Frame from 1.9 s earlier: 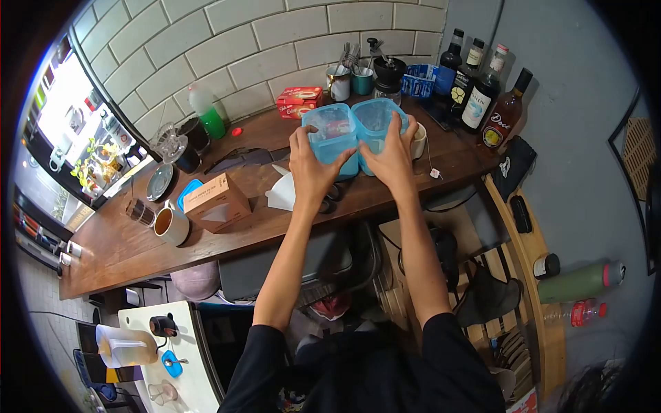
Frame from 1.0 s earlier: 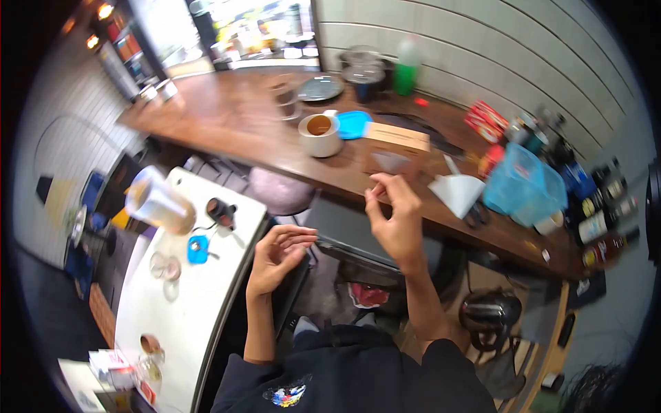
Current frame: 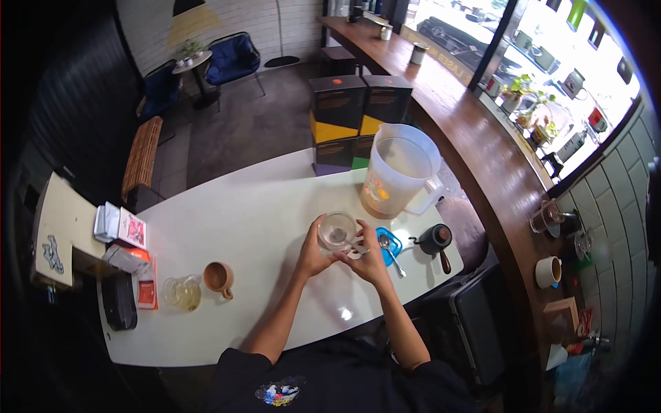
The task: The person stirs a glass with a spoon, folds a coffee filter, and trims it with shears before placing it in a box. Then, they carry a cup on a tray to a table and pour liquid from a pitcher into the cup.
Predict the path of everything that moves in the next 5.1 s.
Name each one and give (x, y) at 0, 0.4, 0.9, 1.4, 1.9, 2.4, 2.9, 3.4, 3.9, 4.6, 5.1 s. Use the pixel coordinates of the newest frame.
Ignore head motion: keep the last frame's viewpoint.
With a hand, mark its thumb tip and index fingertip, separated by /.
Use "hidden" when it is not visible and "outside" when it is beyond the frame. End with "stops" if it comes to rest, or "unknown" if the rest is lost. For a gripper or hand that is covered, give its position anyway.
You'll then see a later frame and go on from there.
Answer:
clear glass with spoon: (337, 232) (359, 255) (504, 356) outside outside outside outside (563, 410) stops
left hand: (345, 253)/(324, 216) (372, 273)/(354, 235) (498, 371)/(513, 341) outside/(535, 409) (530, 407)/(541, 395) (533, 400)/(541, 389) (531, 399)/(539, 390) (527, 395)/(535, 385) (515, 379)/(517, 377) (492, 365)/(494, 362) (509, 377)/(517, 365)
right hand: (335, 257)/(358, 222) (350, 275)/(378, 237) (491, 364)/(522, 349) outside unknown

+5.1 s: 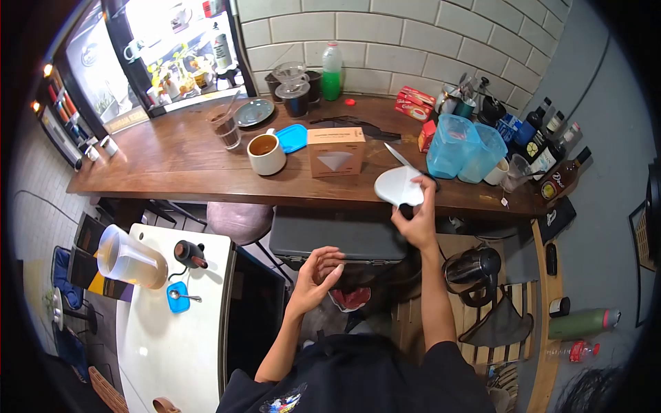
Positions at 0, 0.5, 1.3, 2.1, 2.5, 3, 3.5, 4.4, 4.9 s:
white paper coffee filter: (399, 187) (376, 239) (363, 247) (360, 251) (363, 258) (373, 241) (429, 216) (446, 215) (476, 155)
left hand: (340, 269)/(337, 250) (373, 256)/(369, 222) (355, 256)/(359, 231) (358, 260)/(358, 240) (365, 256)/(362, 241) (373, 261)/(373, 244) (427, 236)/(423, 217) (461, 238)/(451, 185) (488, 173)/(462, 139)
right hand: (396, 208)/(412, 180) (383, 259)/(390, 230) (368, 266)/(385, 214) (371, 267)/(372, 230) (357, 276)/(375, 225) (364, 265)/(391, 229) (424, 230)/(432, 215) (440, 231)/(443, 217) (489, 176)/(483, 179)

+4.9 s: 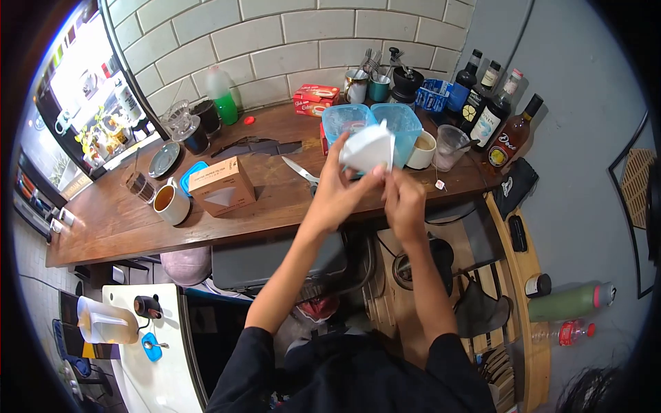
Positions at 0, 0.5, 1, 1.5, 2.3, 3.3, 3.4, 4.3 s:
white paper coffee filter: (368, 149) (352, 110) (343, 118) (350, 112) (352, 112) (351, 97) (351, 101) (346, 111)
left hand: (381, 170)/(347, 133) (318, 135)/(305, 118) (322, 112)/(323, 95) (333, 104)/(332, 99) (334, 102)/(333, 97) (325, 95)/(327, 91) (329, 95)/(330, 91) (317, 104)/(318, 101)
right hand: (388, 171)/(383, 175) (372, 99)/(376, 100) (360, 101)/(360, 98) (371, 84)/(370, 71) (381, 85)/(384, 64) (371, 88)/(373, 88) (369, 95)/(371, 93) (374, 102)/(365, 100)

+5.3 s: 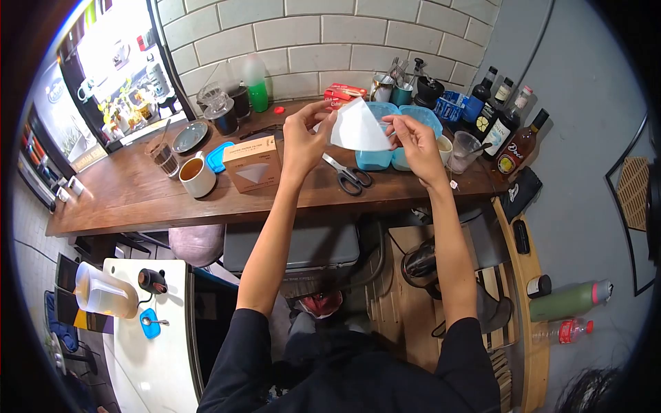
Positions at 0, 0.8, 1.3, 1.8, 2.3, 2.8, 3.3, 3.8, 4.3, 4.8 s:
white paper coffee filter: (358, 128) (379, 133) (377, 126) (375, 141) (368, 151) (335, 180) (299, 208) (285, 205) (296, 189) (323, 167)
left hand: (334, 116)/(331, 108) (358, 113)/(363, 105) (354, 113)/(358, 105) (352, 125)/(349, 116) (346, 136)/(349, 128) (317, 167)/(311, 154) (286, 194)/(287, 169) (276, 185)/(276, 185) (277, 176)/(277, 179) (266, 153)/(265, 129)
right hand: (392, 124)/(383, 120) (406, 131)/(410, 111) (408, 133)/(404, 120) (399, 121)/(392, 146) (389, 134)/(383, 157) (344, 172)/(351, 182) (309, 199)/(323, 204) (312, 193)/(317, 199) (298, 196)/(295, 184) (327, 175)/(325, 163)

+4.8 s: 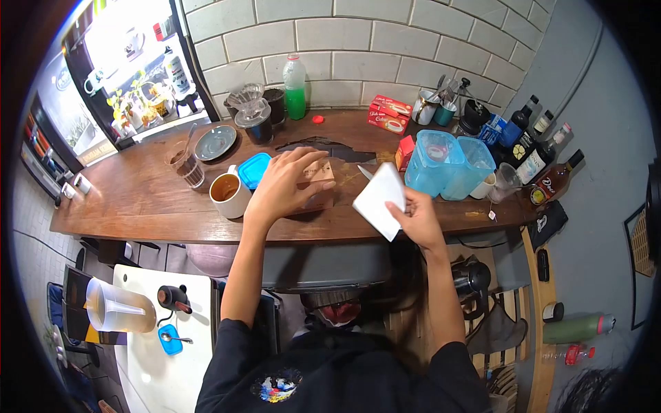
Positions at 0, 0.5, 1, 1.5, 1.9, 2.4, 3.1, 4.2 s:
white paper coffee filter: (381, 199) (361, 217) (374, 180) (401, 195) (370, 189) (365, 185) (360, 202) (351, 200)
brown cardboard coffee filter box: (312, 184) (316, 192) (323, 193) (336, 198) (336, 210) (337, 207) (337, 208) (333, 201)
left hand: (325, 183)/(323, 153) (332, 201)/(332, 167) (329, 200)/(331, 170) (334, 205)/(339, 177) (324, 220)/(332, 192) (320, 215)/(331, 185) (321, 217)/(332, 186) (325, 217)/(333, 175)
right hand: (386, 208)/(383, 194) (366, 220)/(338, 175) (387, 209)/(362, 179) (408, 202)/(405, 177) (383, 205)/(390, 183) (381, 189)/(386, 182) (382, 206)/(383, 196) (363, 213)/(367, 213)

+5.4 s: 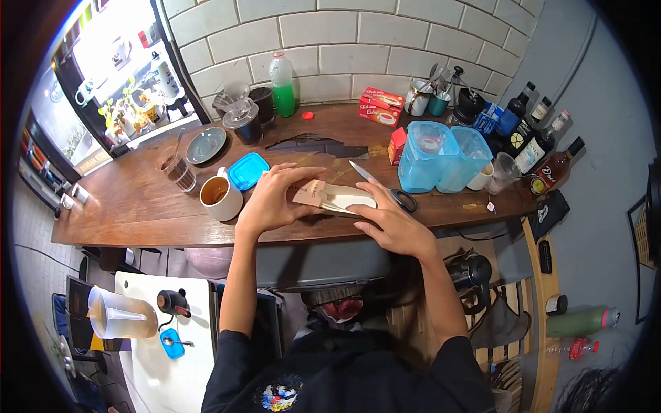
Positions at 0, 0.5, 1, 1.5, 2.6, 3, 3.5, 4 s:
brown cardboard coffee filter box: (329, 198) (334, 198) (322, 191) (323, 189) (317, 182) (297, 175) stops
left hand: (314, 212)/(322, 170) (321, 213)/(324, 173) (333, 209)/(335, 173) (333, 203)/(332, 170) (331, 187)/(331, 159) (336, 172)/(337, 147) (291, 300)/(307, 297) outside
right hand: (358, 226)/(351, 208) (367, 215)/(371, 174) (341, 208)/(350, 166) (344, 206)/(343, 184) (348, 213)/(350, 203) (396, 230)/(394, 222) (347, 264)/(342, 262) outside

